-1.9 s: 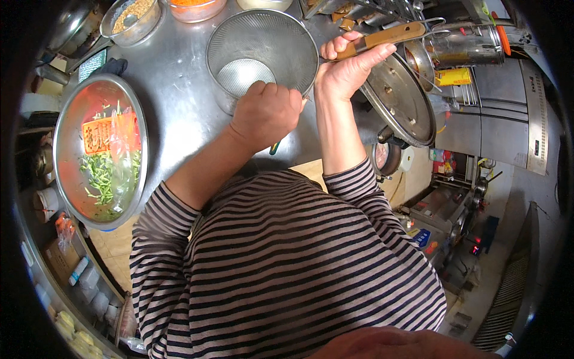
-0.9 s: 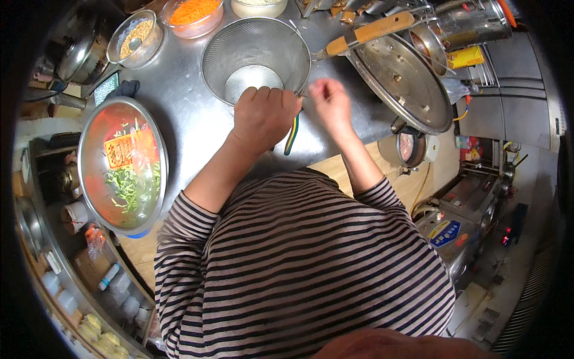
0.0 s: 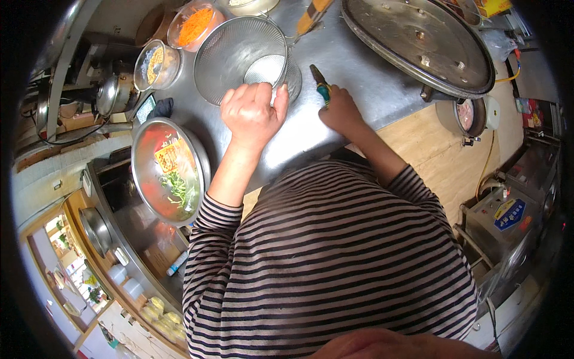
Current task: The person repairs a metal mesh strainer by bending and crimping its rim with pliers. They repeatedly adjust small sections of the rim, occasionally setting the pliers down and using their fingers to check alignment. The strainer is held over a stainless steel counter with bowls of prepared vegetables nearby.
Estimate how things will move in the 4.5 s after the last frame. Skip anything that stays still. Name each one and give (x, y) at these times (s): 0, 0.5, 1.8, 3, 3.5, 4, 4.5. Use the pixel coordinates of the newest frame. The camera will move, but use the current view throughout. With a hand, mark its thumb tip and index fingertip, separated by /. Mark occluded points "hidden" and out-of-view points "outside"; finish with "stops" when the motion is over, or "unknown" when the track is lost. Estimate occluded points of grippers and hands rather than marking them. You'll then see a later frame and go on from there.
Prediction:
green and yellow pliers: (323, 90) (330, 116) (297, 135) (299, 130) (316, 118) (321, 113) (323, 124)
left hand: (281, 88)/(267, 104) (278, 87)/(265, 100) (278, 85)/(276, 77) (284, 81)/(285, 73) (283, 81)/(283, 72) (284, 82)/(284, 73) (272, 75)/(270, 66)
right hand: (326, 111)/(331, 91) (344, 148)/(323, 120) (367, 168)/(320, 136) (355, 163)/(323, 130) (360, 144)/(341, 119) (351, 136)/(345, 122) (341, 162)/(321, 135)

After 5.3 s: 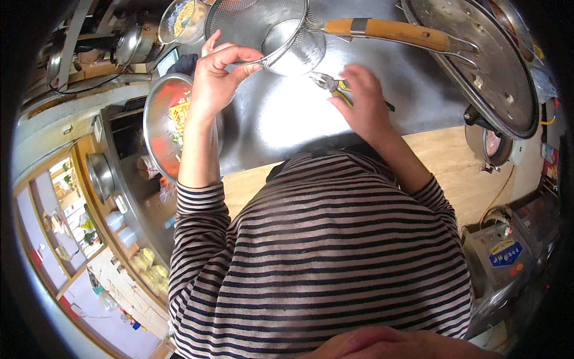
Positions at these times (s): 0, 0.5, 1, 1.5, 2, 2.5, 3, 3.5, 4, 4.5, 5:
metal mesh strainer with wooden handle: (267, 27) (263, 26) (261, 32) (250, 31) (248, 41) (246, 44) (249, 44) (249, 42) stops
left hand: (259, 68)/(257, 62) (253, 81)/(233, 74) (256, 78)/(247, 78) (252, 77)/(245, 80) (248, 77)/(240, 77) (243, 77)/(231, 70) (252, 75)/(242, 61) (248, 74)/(244, 64) (248, 78)/(229, 68) (242, 73)/(235, 76) (241, 76)/(235, 73)
right hand: (333, 101)/(340, 75) (360, 41)/(367, 13) (327, 59)/(337, 17) (282, 28)/outside (211, 4)/outside (200, 2)/outside (198, 2)/outside (200, 2)/outside outside (195, 5)/outside (205, 17)/outside

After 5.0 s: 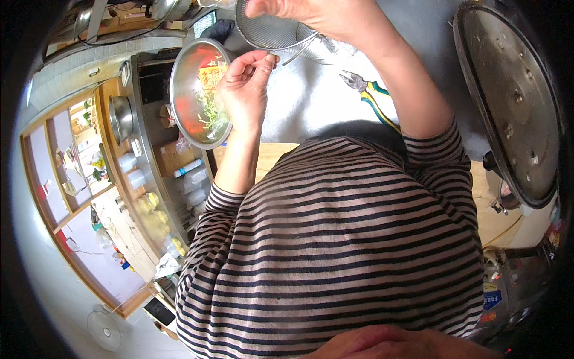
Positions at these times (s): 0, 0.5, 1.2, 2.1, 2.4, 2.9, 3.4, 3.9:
metal mesh strainer with wooden handle: (276, 29) (285, 3) (284, 4) (284, 3) (284, 2) (283, 5) stops
left hand: (270, 58)/(265, 54) (275, 53)/(274, 49) (272, 54)/(269, 48) (271, 52)/(269, 48) (278, 53)/(272, 49) (273, 55)/(265, 56) (281, 51)/(266, 54) (278, 52)/(267, 57)
right hand: (229, 10)/outside (313, 46)/outside (297, 58)/(297, 16) (299, 54)/(305, 28) (298, 56)/(302, 32) (294, 54)/(295, 28) (296, 54)/(308, 30) (300, 54)/(317, 4)

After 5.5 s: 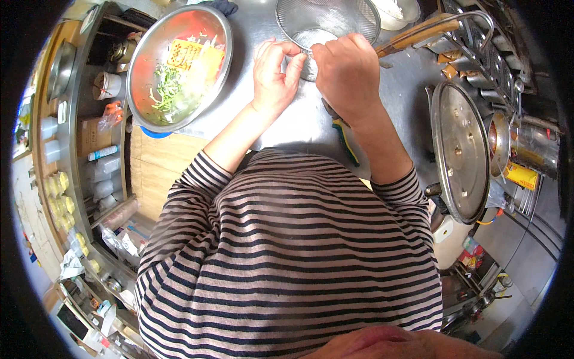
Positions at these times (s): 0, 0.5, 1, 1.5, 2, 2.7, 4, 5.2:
metal mesh strainer with wooden handle: (327, 18) (326, 21) (326, 18) (324, 17) (323, 19) (323, 15) (318, 11) (326, 8)
left hand: (303, 54)/(297, 53) (300, 56)/(300, 52) (297, 52)/(292, 48) (297, 51)/(293, 46) (302, 56)/(301, 48) (299, 55)/(297, 51) (298, 54)/(303, 46) (299, 57)/(308, 47)
right hand: (319, 57)/(320, 58) (316, 56)/(322, 60) (307, 56)/(314, 59) (307, 55)/(313, 60) (309, 54)/(314, 59) (311, 55)/(307, 47) (323, 53)/(319, 50) (312, 51)/(313, 48)

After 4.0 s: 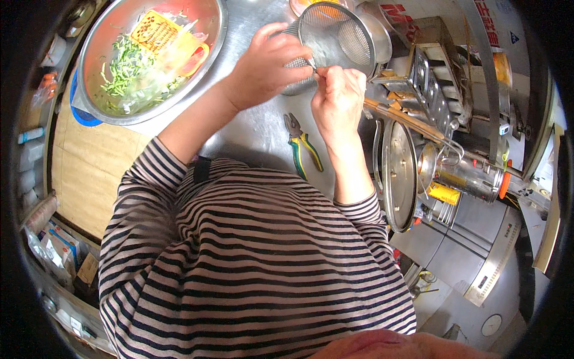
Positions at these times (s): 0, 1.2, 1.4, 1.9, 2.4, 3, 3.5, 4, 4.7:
metal mesh strainer with wooden handle: (334, 42) (341, 41) (340, 40) (338, 38) (341, 38) (339, 47) (326, 50) stops
green and yellow pliers: (300, 142) (300, 142) (300, 142) (300, 142) (300, 142) (300, 142) (298, 139) (306, 143) (326, 139)
left hand: (296, 73)/(305, 68) (295, 77)/(307, 70) (299, 80)/(311, 71) (304, 80)/(308, 71) (305, 83)/(308, 71) (304, 82)/(314, 70) (287, 65)/(297, 59) (302, 71)/(302, 65) (298, 68)/(301, 64)
right hand: (320, 80)/(321, 78) (312, 76)/(318, 75) (313, 74)/(320, 71) (314, 75)/(323, 70) (314, 76)/(330, 63) (315, 95)/(328, 82) (286, 160)/(308, 142) (293, 164)/(291, 140) (310, 178)/(297, 136)

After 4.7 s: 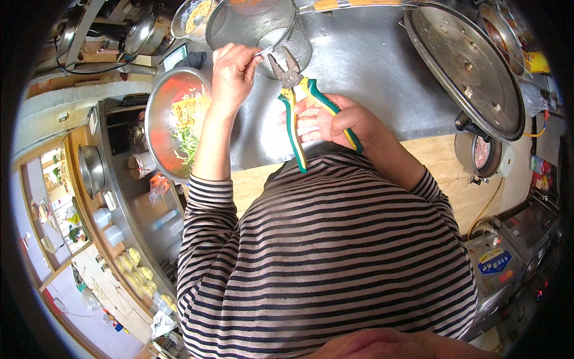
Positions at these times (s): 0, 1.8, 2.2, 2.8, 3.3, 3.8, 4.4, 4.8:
metal mesh strainer with wooden handle: (258, 25) (261, 22) (267, 18) (241, 18) (249, 22) stops
green and yellow pliers: (301, 95) (320, 86) (324, 91) (334, 89) (347, 83) stops
left hand: (262, 58)/(260, 54) (270, 57)/(266, 54) (275, 55)/(270, 53) (248, 44)/(245, 42) (265, 49)/(271, 35) (276, 52)/(269, 41) (273, 56)/(264, 46) (260, 63)/(257, 47)
right hand: (334, 135)/(293, 108) (337, 112)/(329, 101) (335, 120)/(329, 109) (350, 116)/(341, 105) (329, 34)/(339, 10) outside outside (268, 4)/outside

